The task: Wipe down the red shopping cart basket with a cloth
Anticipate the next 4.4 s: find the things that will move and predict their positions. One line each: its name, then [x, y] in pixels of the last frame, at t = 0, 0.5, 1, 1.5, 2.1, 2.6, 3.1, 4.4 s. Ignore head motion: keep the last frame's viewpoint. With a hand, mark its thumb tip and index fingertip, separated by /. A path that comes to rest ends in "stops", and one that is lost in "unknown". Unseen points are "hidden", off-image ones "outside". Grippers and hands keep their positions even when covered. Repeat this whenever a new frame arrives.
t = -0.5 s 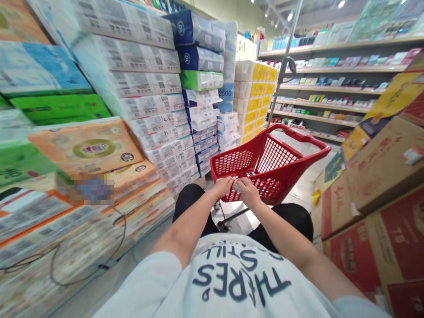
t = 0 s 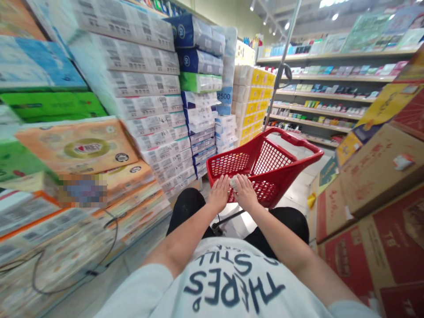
red shopping cart: [257, 171] [253, 169] [252, 167] [260, 169] [266, 174] stops
right hand: [236, 188]/[234, 177] [231, 188]/[226, 183] [239, 178]/[235, 175] [242, 182]/[238, 175] [235, 187]/[230, 182] [233, 192]/[226, 189] [230, 193]/[224, 190] [230, 194]/[225, 194]

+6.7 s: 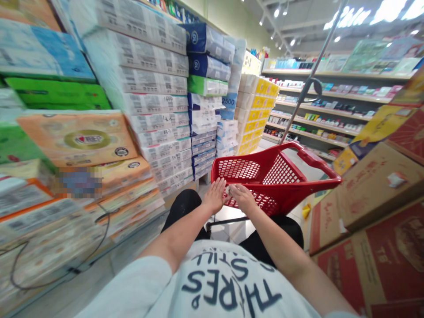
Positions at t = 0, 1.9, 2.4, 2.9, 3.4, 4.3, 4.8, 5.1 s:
red shopping cart: [265, 180] [260, 179] [251, 177] [242, 174] [242, 173] [244, 173] stops
small white cloth: [229, 190] hidden [248, 187] [244, 180] [242, 183] [233, 185] [235, 175] [236, 187]
left hand: [229, 197]/[225, 181] [229, 192]/[222, 178] [224, 181]/[219, 173] [217, 178]/[212, 171] [217, 180]/[213, 171] [218, 183]/[218, 173] [221, 185]/[219, 173] [222, 186]/[220, 174]

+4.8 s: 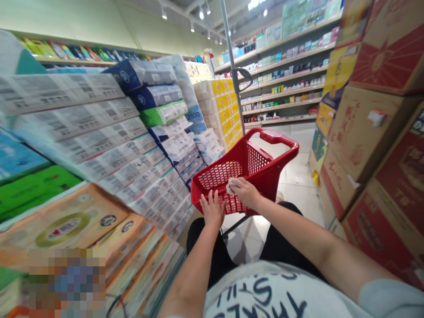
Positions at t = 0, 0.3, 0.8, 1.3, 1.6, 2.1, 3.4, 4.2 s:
small white cloth: [231, 186] [238, 196] [244, 188] [251, 194] [246, 186] [238, 190] [242, 192] [241, 196]
right hand: [234, 193]/[231, 193] [238, 197]/[236, 198] [245, 195]/[243, 195] [251, 195]/[247, 196] [248, 191]/[243, 187] [245, 196]/[236, 190] [247, 196]/[242, 194] [242, 200]/[239, 200]

